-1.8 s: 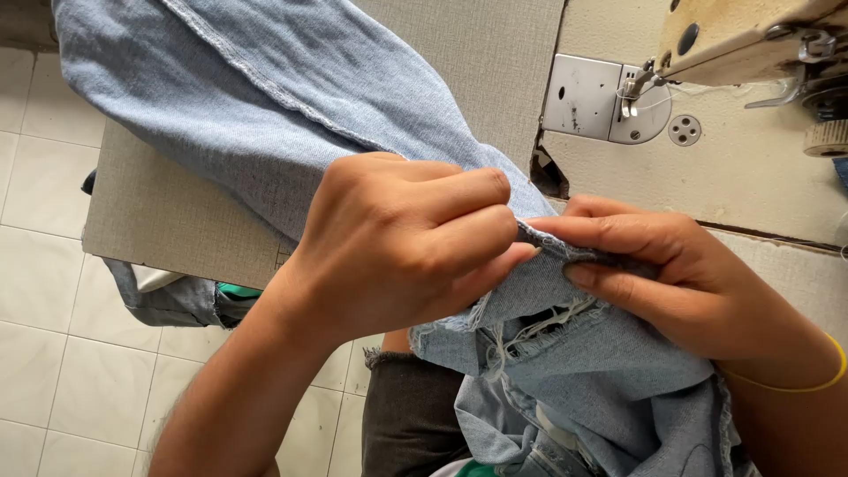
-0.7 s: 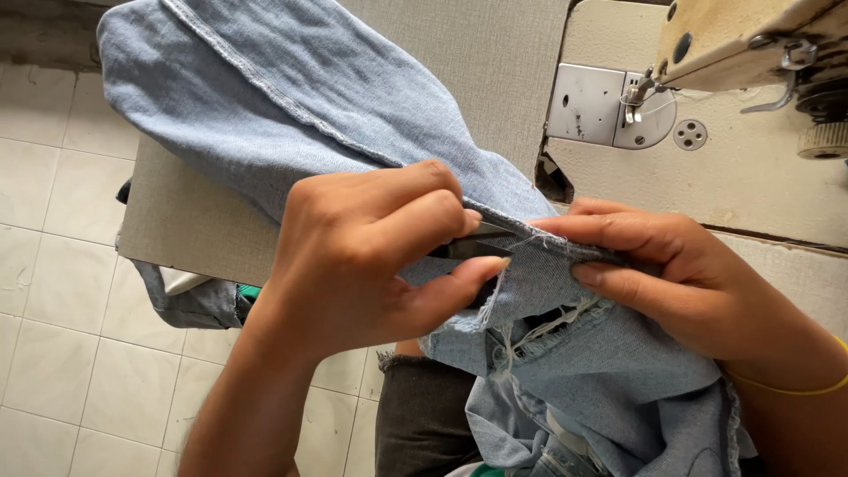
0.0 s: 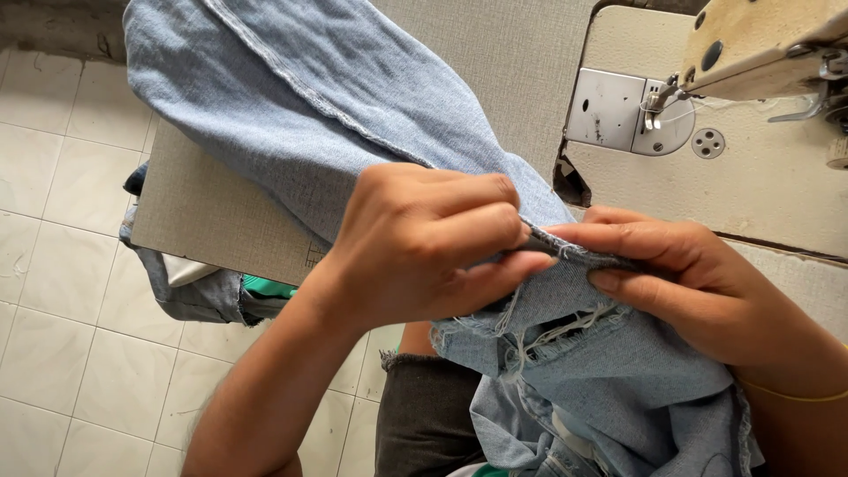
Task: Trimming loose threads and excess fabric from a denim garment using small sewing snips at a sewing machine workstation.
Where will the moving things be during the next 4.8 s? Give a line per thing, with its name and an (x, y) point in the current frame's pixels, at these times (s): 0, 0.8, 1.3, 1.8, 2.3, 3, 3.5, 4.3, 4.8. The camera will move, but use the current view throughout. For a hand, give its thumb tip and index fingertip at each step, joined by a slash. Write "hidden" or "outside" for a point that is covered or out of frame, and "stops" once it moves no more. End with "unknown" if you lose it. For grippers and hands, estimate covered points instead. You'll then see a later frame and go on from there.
light blue ripped jeans: (457, 154) (424, 159) (436, 163) (441, 166) (440, 161) stops
small black thread snips: (530, 242) (458, 231) (486, 222) (498, 218) (463, 215) (483, 207) (447, 210) (467, 210) (429, 203)
left hand: (550, 250)/(487, 247) (482, 232)/(445, 221) (500, 222)/(478, 220) (505, 223)/(480, 225) (483, 217)/(457, 206) (491, 208)/(458, 216) (473, 213)/(443, 199) (485, 209)/(450, 205) (463, 208)/(427, 189)
right hand: (597, 279)/(540, 238) (548, 245)/(509, 230) (552, 248)/(518, 227) (553, 255)/(515, 230) (562, 240)/(513, 216) (558, 243)/(511, 220) (564, 242)/(512, 213) (568, 247)/(522, 208) (566, 240)/(515, 211)

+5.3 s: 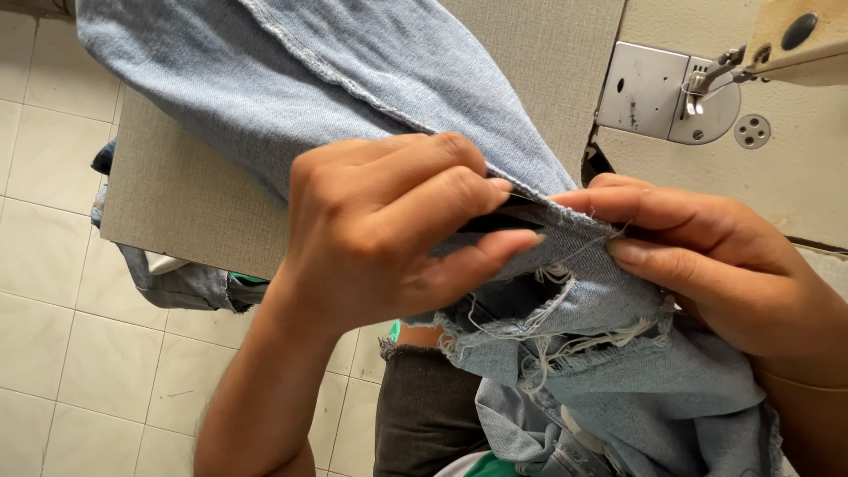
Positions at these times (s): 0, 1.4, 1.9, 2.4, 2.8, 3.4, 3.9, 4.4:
light blue ripped jeans: (470, 135) (473, 118) (471, 121) (469, 101) (469, 114) (476, 125) (499, 201) (485, 251)
small black thread snips: (498, 216) (485, 210) (459, 204) (464, 211) (485, 217) (427, 280) (385, 324) (441, 332)
left hand: (539, 223)/(489, 196) (521, 210)/(469, 202) (507, 207)/(452, 193) (521, 215)/(466, 196) (524, 217)/(450, 218) (554, 245)/(487, 237) (426, 283)/(447, 303) (489, 312)/(477, 300)
right hand: (622, 248)/(554, 212) (631, 255)/(564, 201) (638, 252)/(562, 195) (642, 251)/(566, 192) (634, 261)/(549, 201) (638, 262)/(564, 202) (631, 265)/(640, 259) (605, 414)/(587, 385)

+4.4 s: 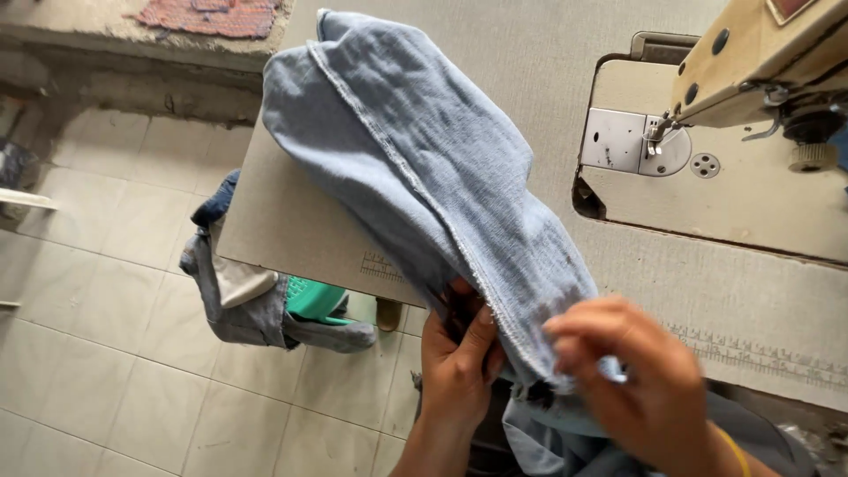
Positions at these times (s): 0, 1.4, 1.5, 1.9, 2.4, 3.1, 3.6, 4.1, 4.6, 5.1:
light blue ripped jeans: (484, 252) (523, 248) (526, 250) (527, 253) (530, 246) (526, 240) (524, 246) stops
small black thread snips: (456, 322) (527, 355) (526, 357) (535, 347) (527, 309) (546, 304) (635, 300) (636, 299) (638, 298) (639, 284)
left hand: (492, 306)/(483, 298) (600, 372)/(546, 355) (591, 354)/(544, 347) (570, 321)/(564, 286) (567, 301)/(528, 278) (585, 278)/(563, 268) (644, 316)/(627, 281) (640, 310)/(628, 284) (643, 307)/(627, 284) (641, 295)/(628, 285)
right hand: (565, 351)/(553, 333) (656, 405)/(661, 401) (654, 402)/(661, 403) (649, 400)/(659, 405) (604, 446)/(602, 428) (642, 310)/(615, 297) (641, 331)/(638, 311) (642, 333)/(639, 318) (641, 338)/(639, 318) (637, 342)/(633, 328)

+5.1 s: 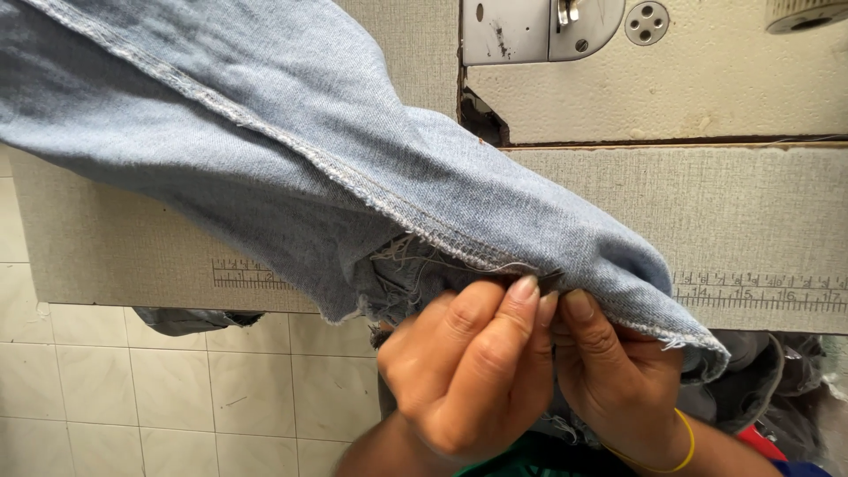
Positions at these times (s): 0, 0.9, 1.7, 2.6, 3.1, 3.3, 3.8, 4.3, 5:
small black thread snips: (543, 284) (438, 304) (535, 312) (483, 323) (337, 281) (431, 308) (515, 312) (503, 315) (531, 302)
left hand: (546, 303)/(527, 288) (514, 332)/(427, 244) (545, 329)/(519, 285) (525, 286)/(522, 243) (364, 221)/(362, 222) (496, 334)/(421, 217) (519, 320)/(507, 276) (513, 322)/(500, 276) (536, 321)/(523, 275)
right hand: (577, 303)/(571, 290) (567, 287)/(552, 259) (572, 294)/(578, 268) (571, 301)/(572, 254) (571, 292)/(554, 268) (571, 292)/(565, 257) (571, 293)/(579, 255) (578, 291)/(582, 254) (575, 301)/(571, 262)

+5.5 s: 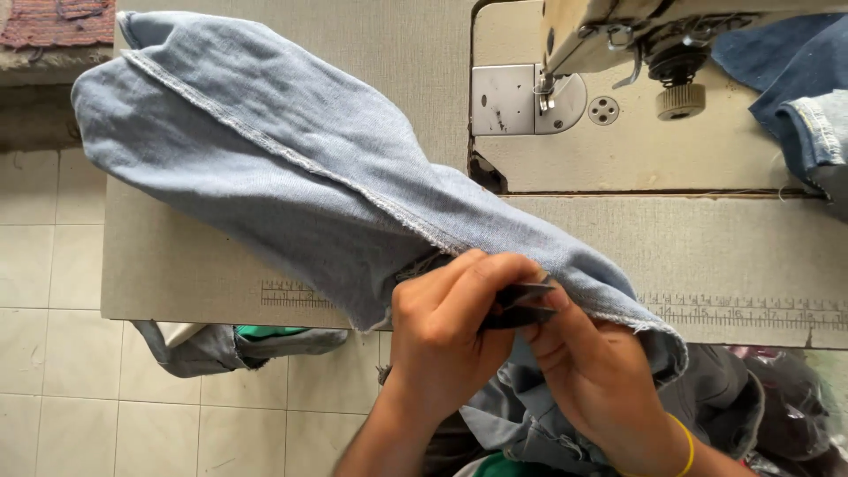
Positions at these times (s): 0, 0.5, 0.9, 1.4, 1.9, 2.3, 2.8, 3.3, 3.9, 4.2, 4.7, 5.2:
small black thread snips: (514, 305) (493, 310) (519, 309) (519, 306) (495, 319) (516, 309) (515, 307) (511, 294) (497, 323) (458, 289) (503, 313) (502, 311)
left hand: (529, 282)/(531, 275) (502, 329)/(494, 278) (528, 321)/(507, 283) (526, 319)/(506, 284) (518, 313)/(498, 282) (524, 321)/(501, 288) (524, 319)/(502, 286) (520, 304)/(500, 288) (504, 298)/(518, 270) (439, 250)/(450, 245) (507, 330)/(495, 289) (502, 321)/(493, 290)
right hand: (559, 297)/(527, 287) (539, 286)/(532, 261) (541, 303)/(536, 272) (535, 308)/(532, 279) (534, 310)/(535, 282) (538, 309)/(532, 286) (538, 311)/(531, 298) (535, 313)/(530, 302) (539, 311)/(538, 286) (532, 302)/(537, 265) (538, 307)/(540, 273) (538, 307)/(541, 275)

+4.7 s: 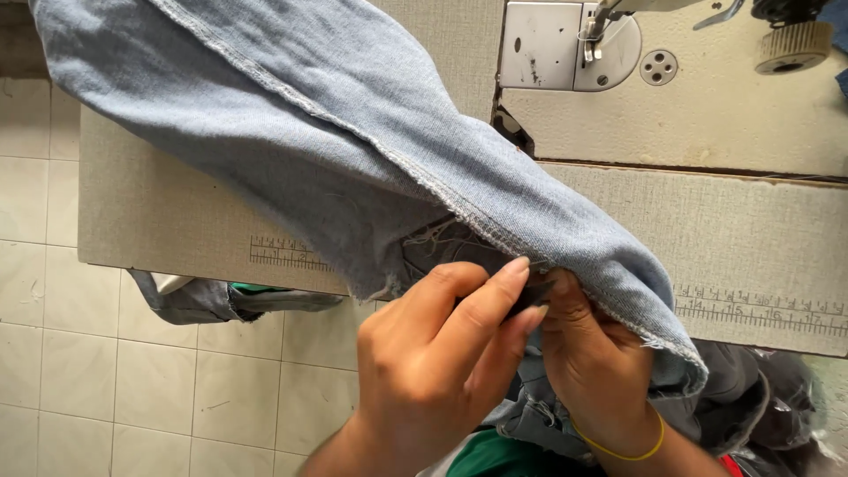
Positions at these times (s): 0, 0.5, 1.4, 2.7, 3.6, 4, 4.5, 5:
small black thread snips: (527, 294) (525, 290) (519, 297) (463, 277) (527, 280) (531, 283) (513, 278) (449, 244)
left hand: (529, 314)/(521, 265) (524, 303)/(517, 266) (526, 302)/(516, 263) (502, 307)/(462, 228) (530, 294)/(515, 258) (545, 293)/(533, 260) (493, 270)/(524, 254) (458, 231)/(462, 212)

